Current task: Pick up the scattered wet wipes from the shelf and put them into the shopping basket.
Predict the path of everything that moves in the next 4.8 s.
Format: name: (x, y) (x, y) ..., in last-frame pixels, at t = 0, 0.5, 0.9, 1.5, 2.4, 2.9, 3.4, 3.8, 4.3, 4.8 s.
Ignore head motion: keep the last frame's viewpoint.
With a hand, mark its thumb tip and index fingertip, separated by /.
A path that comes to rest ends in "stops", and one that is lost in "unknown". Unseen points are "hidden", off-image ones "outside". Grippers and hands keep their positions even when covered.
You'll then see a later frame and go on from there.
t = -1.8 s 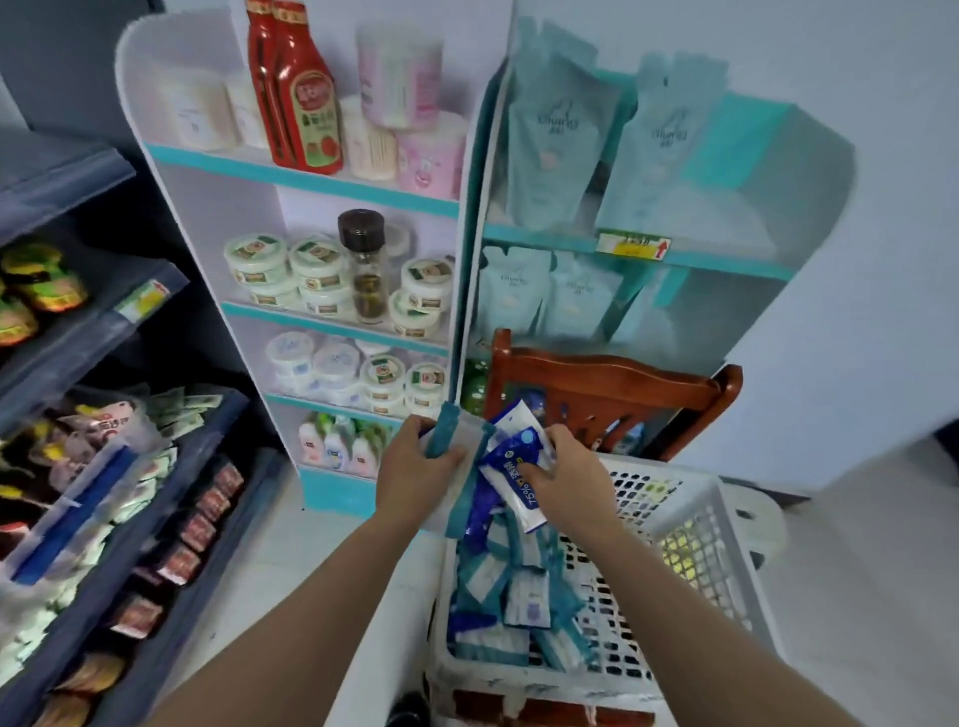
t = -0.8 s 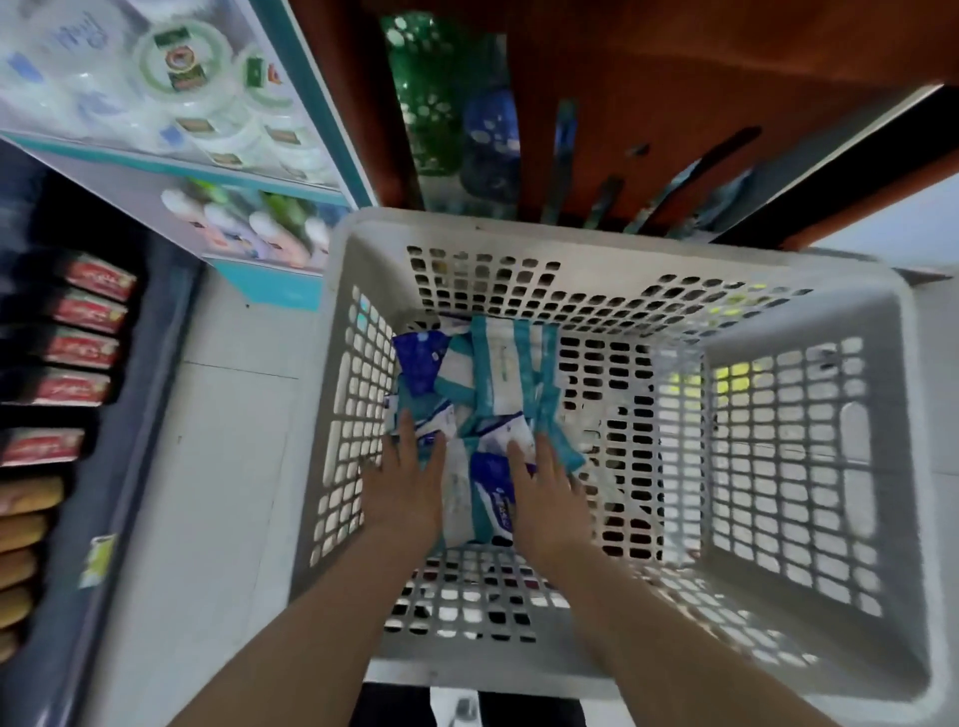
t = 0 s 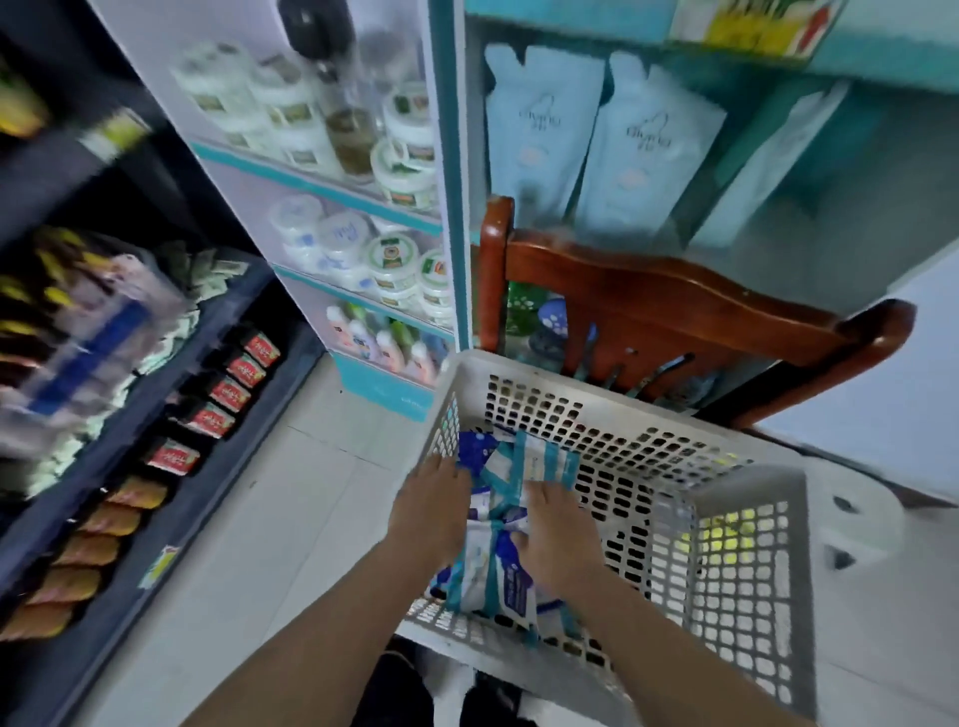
left hand: (451, 513)/(461, 472) (81, 471)/(90, 425) outside outside outside outside outside outside outside outside
right hand: (512, 525)/(525, 478) (224, 438)/(231, 373) outside outside outside outside outside outside outside outside

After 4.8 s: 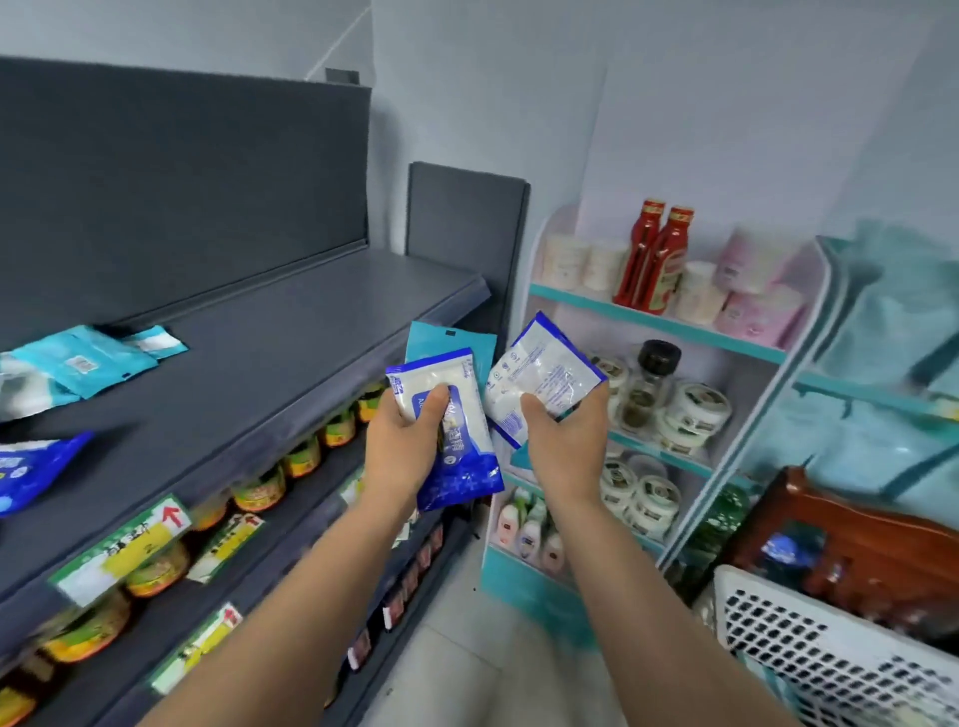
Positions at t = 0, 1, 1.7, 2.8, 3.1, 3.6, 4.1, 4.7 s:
blue-white and teal wipe pack bunch: (447, 424) (853, 674) outside outside outside hidden hidden hidden
white and teal wipe pack bunch: (541, 379) (933, 681) outside outside outside hidden hidden hidden
left hand: (437, 381)/(433, 387) (843, 637)/(821, 628) outside/(739, 711) (777, 705)/(763, 662) (702, 668)/(683, 634) (402, 657)/(382, 618) (53, 611)/(39, 579) outside
right hand: (525, 398)/(560, 374) (917, 689)/(945, 672) outside (826, 698)/(807, 664) (763, 642)/(741, 600) (510, 591)/(490, 540) (246, 518)/(230, 463) (103, 405)/(103, 369)

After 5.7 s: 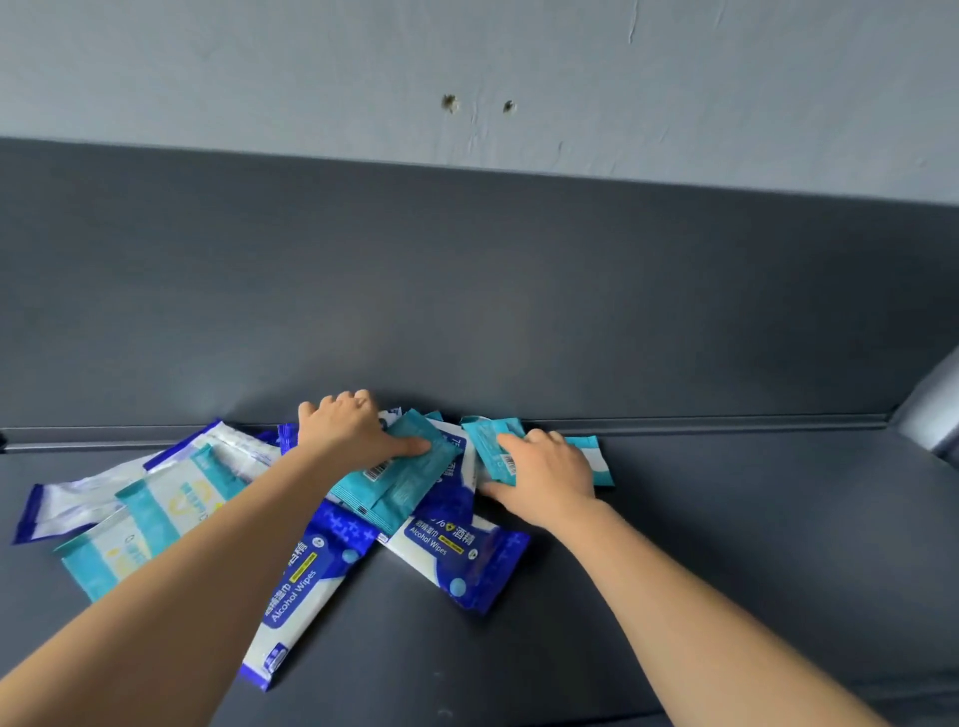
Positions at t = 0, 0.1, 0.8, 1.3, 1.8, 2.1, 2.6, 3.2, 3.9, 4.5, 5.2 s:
teal and blue wipe pack bunch: (394, 472) (397, 474) (417, 461) (430, 479) (544, 591) outside hidden hidden hidden hidden hidden
teal wipe packs: (502, 447) (498, 448) (538, 460) (551, 443) (670, 582) outside hidden hidden hidden hidden hidden
left hand: (431, 439)/(367, 420) (431, 436)/(367, 418) (432, 421)/(389, 434) (445, 434)/(413, 445) (539, 529)/(540, 520) outside unknown
right hand: (484, 478)/(503, 436) (495, 473)/(510, 435) (524, 489)/(552, 439) (562, 455)/(576, 454) (677, 591)/(675, 584) outside unknown

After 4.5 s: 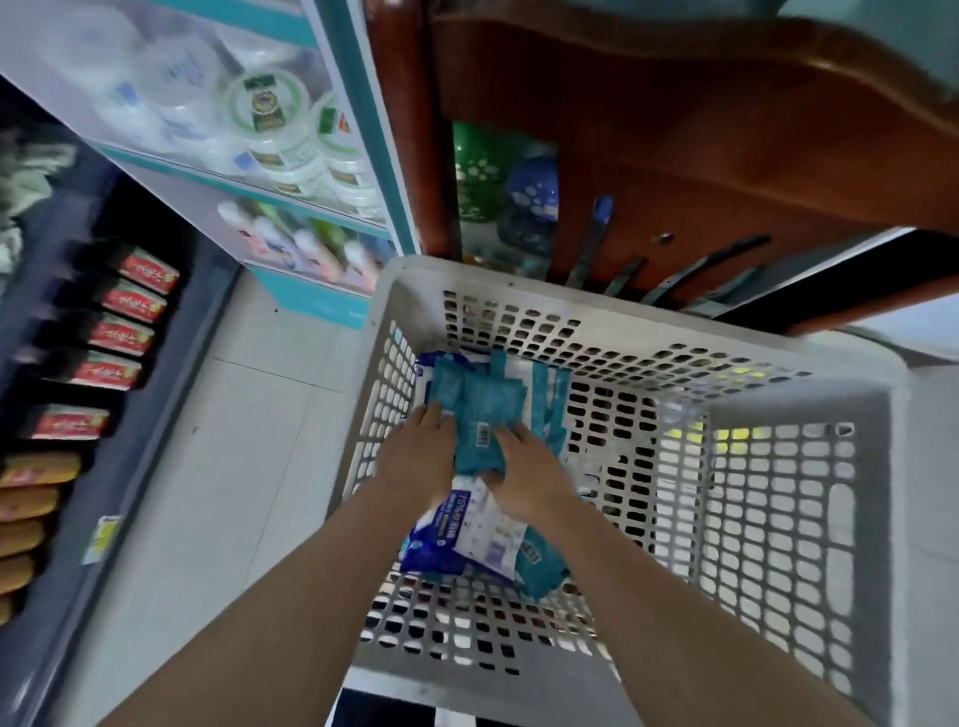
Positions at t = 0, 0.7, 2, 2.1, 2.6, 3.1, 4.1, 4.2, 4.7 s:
left hand: (446, 461)/(451, 407) (228, 576)/(205, 518) unknown
right hand: (483, 465)/(494, 417) (365, 501)/(360, 424) unknown

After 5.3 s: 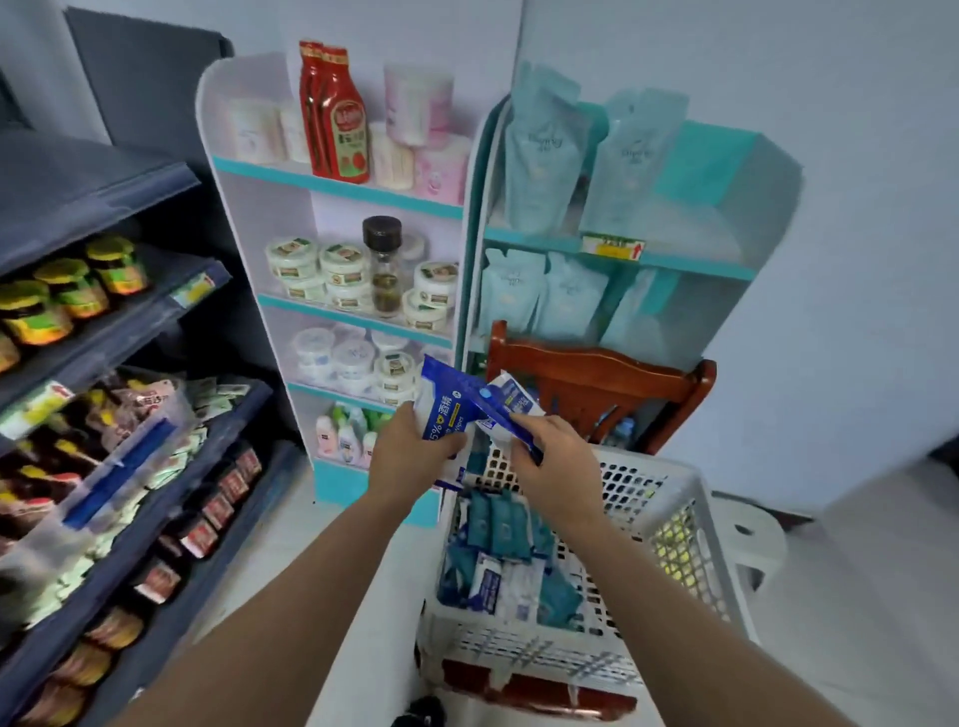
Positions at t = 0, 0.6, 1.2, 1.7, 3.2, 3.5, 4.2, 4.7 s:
blue alcohol wipe pack bunch: (450, 412) (508, 525) (502, 581) stops
blue alcohol wipe packs: (509, 412) (539, 538) (528, 566) stops
left hand: (465, 435)/(441, 419) (513, 535)/(497, 508) (487, 616)/(480, 559) (493, 590)/(485, 562) outside outside outside outside
right hand: (512, 439)/(511, 409) (550, 535)/(541, 536) (528, 617)/(519, 586) (528, 588)/(527, 577) outside outside outside outside

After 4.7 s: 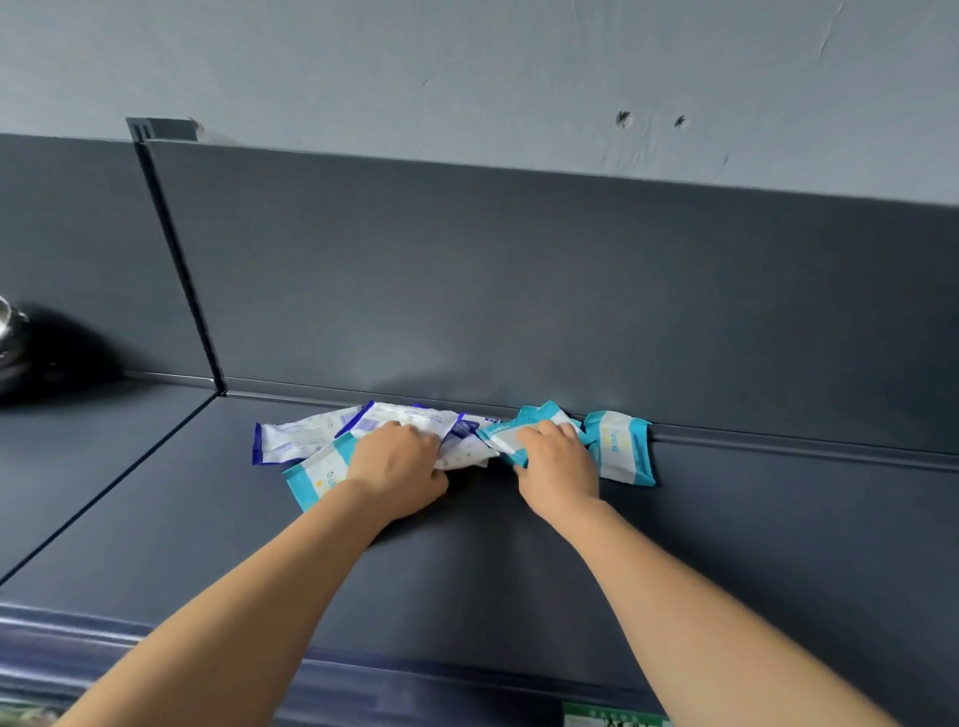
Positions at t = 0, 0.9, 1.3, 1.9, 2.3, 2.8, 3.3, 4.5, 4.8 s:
white and blue wipe packs: (408, 430) (587, 434) (837, 677) hidden hidden hidden hidden hidden hidden
teal and white wipe pack: (524, 433) (639, 432) (929, 650) hidden hidden hidden hidden hidden hidden
left hand: (435, 463)/(426, 453) (558, 421)/(553, 422) (790, 615)/(788, 598) unknown
right hand: (521, 458)/(521, 433) (633, 444)/(648, 462) (914, 680)/(929, 677) unknown

